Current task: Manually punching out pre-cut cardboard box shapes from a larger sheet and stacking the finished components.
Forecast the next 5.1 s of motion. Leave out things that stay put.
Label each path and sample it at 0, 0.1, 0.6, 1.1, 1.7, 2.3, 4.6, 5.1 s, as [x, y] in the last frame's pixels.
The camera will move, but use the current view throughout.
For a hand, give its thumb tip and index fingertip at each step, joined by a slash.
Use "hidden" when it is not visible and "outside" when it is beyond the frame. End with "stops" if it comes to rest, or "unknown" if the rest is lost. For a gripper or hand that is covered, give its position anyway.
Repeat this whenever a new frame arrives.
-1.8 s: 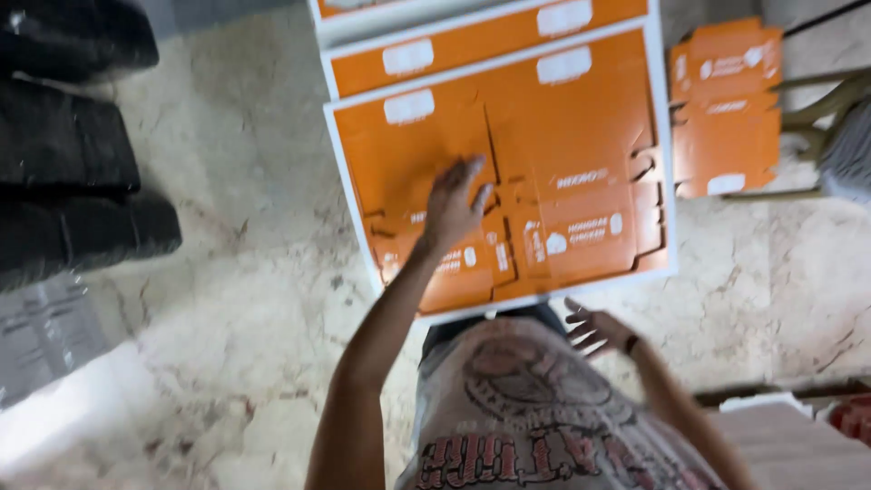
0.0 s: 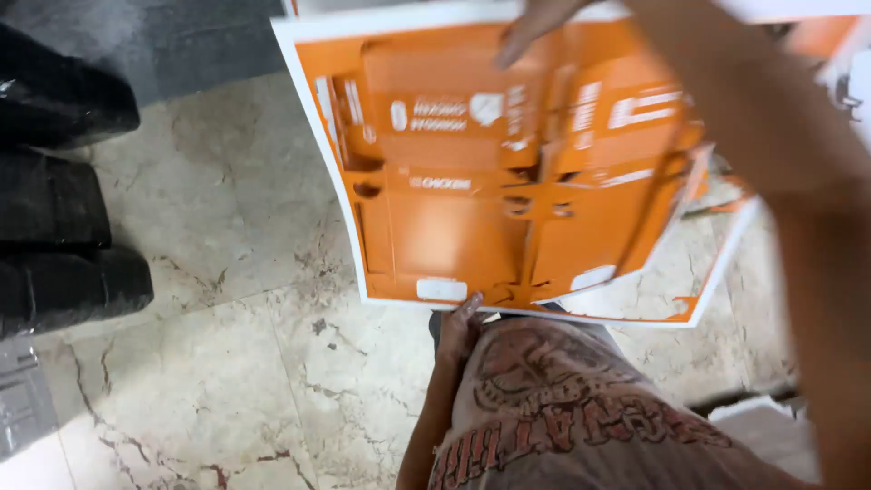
large orange die-cut cardboard sheet with white border: [524, 170] [496, 178] [458, 201] [466, 180] [465, 179] [467, 183] [450, 181] [474, 171]
left hand: [481, 294]/[485, 293] [471, 295]/[478, 290] [386, 327]/[375, 334] [365, 301]/[342, 296] stops
right hand: [467, 59]/[464, 18] [436, 91]/[433, 51] [640, 201]/[638, 214] [612, 250]/[641, 245] [611, 253]/[615, 237] [615, 227]/[626, 215] [611, 228]/[614, 237] [614, 233]/[618, 238]

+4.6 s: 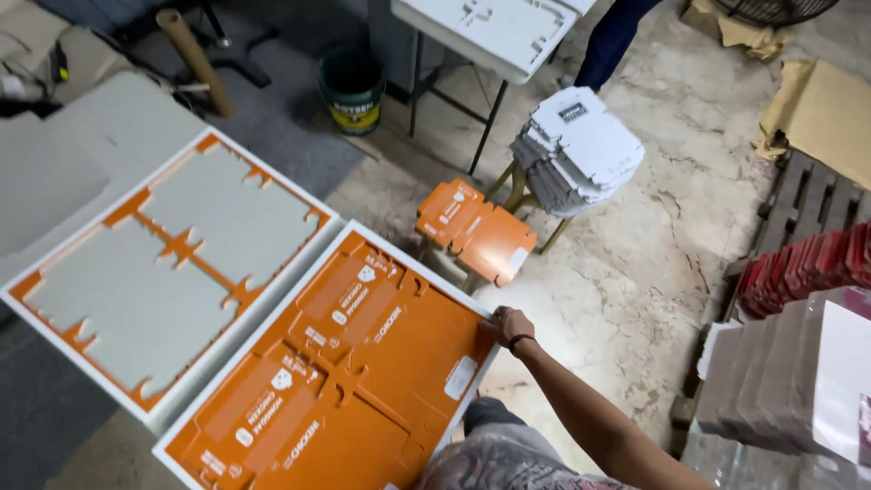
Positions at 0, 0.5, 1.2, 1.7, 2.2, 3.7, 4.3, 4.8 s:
large orange die-cut cardboard sheet with white border: [340, 381] [351, 364] [346, 381] [355, 366] [361, 361] [347, 382] [355, 370] [356, 372]
right hand: [484, 321]/[493, 322] [485, 328]/[493, 325] [496, 320]/[505, 315] [487, 324]/[502, 323] [491, 312]/[491, 309] [500, 340]/[503, 338] [492, 335]/[518, 350] [497, 348]/[525, 341]

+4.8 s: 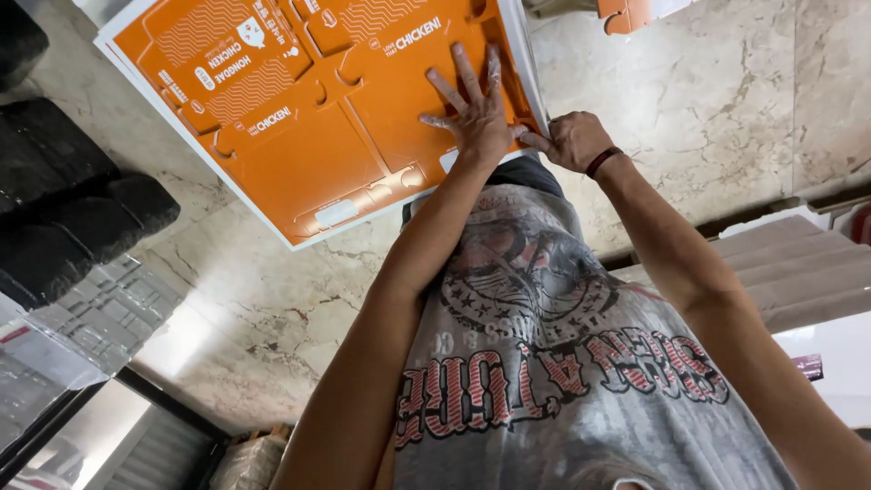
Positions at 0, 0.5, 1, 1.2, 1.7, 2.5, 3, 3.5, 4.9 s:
large orange die-cut cardboard sheet with white border: [333, 75] [334, 76] [329, 86] [328, 94] [326, 82] [324, 96] [327, 106] [327, 97] [315, 77]
left hand: [523, 130]/[488, 46] [516, 127]/[494, 42] [534, 118]/[485, 63] [509, 116]/[496, 59] [404, 143]/[437, 133] [403, 171]/[440, 125] [406, 171]/[432, 126] [429, 164]/[442, 105] [494, 183]/[502, 135]
right hand: [522, 138]/[563, 147] [520, 122]/[538, 145] [489, 194]/[520, 203] [485, 212]/[515, 217] [556, 136]/[569, 128] [411, 178]/[426, 212] [386, 195]/[387, 210] [388, 190]/[389, 182] [507, 108]/[533, 76]

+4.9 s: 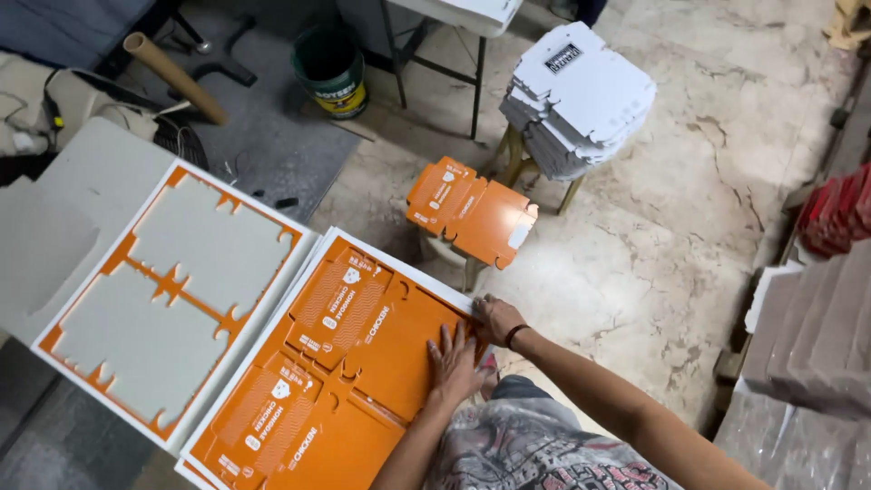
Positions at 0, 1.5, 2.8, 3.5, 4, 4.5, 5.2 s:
large orange die-cut cardboard sheet with white border: [338, 381] [330, 380] [317, 398] [323, 406] [329, 386] [334, 371] [330, 382]
orange flat chicken box cutout: hidden [395, 319] [387, 333] [395, 324] [422, 292] [565, 211] [479, 168]
left hand: [491, 370]/[475, 338] [350, 487]/[372, 464] [347, 470]/[362, 440] [362, 447]/[406, 460] [450, 369]/[438, 365] [495, 329]/[473, 325] [388, 466]/[365, 478]
right hand: [474, 329]/[476, 302] [478, 338]/[486, 345] [457, 362]/[469, 333] [477, 343]/[488, 352] [488, 275]/[495, 270] [620, 206]/[624, 193] [537, 150]/[531, 145]

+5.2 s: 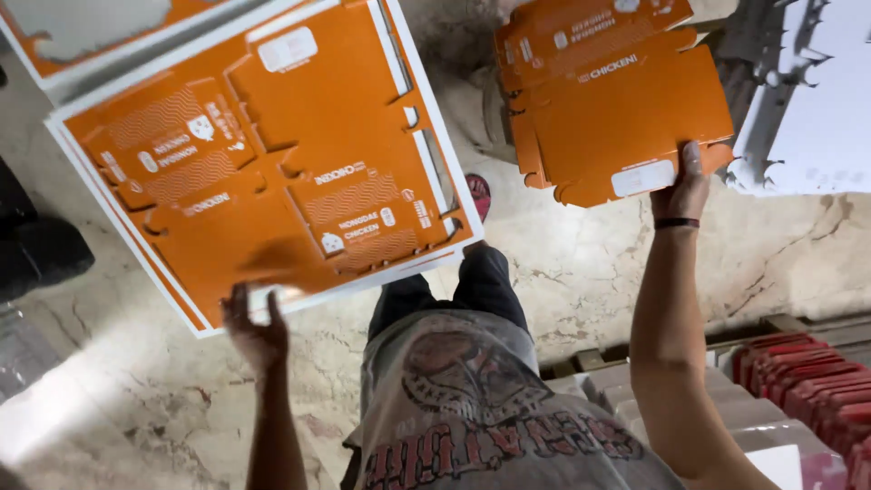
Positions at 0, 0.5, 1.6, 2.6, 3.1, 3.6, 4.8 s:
large orange die-cut cardboard sheet with white border: [269, 163] [269, 163] [307, 189] [275, 204] [278, 223] [273, 213] [300, 221]
orange flat chicken box cutout: [615, 93] [584, 66] [451, 251] stops
left hand: [272, 292]/[246, 285] [275, 375]/[233, 376] [219, 320]/[216, 310] [374, 298]/[377, 267] [285, 258]/[268, 222] [302, 254]/[234, 205] [288, 285]/[312, 238]
right hand: [691, 142]/[695, 122] [620, 139]/[620, 152] [476, 211]/[510, 197] [417, 331]/[448, 275] [330, 295]/[321, 285] [294, 289]/[309, 296] [321, 301]/[327, 298]

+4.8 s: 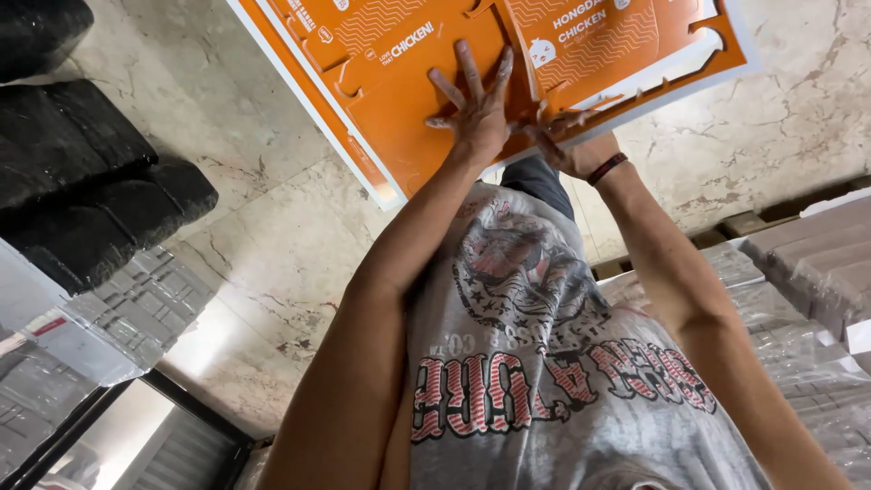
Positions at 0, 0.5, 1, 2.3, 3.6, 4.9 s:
large orange die-cut cardboard sheet with white border: [490, 34] [489, 55] [488, 53] [493, 50] [501, 24] [490, 2]
left hand: [479, 126]/[508, 53] [517, 129]/[508, 49] [500, 132]/[507, 53] [481, 125]/[510, 49] [533, 147]/[525, 92] [488, 111]/[505, 53]
right hand: [535, 127]/[535, 128] [535, 129]/[531, 155] [518, 135]/[534, 173] [513, 148]/[531, 158] [522, 85]/[550, 72] [518, 116]/[541, 104]

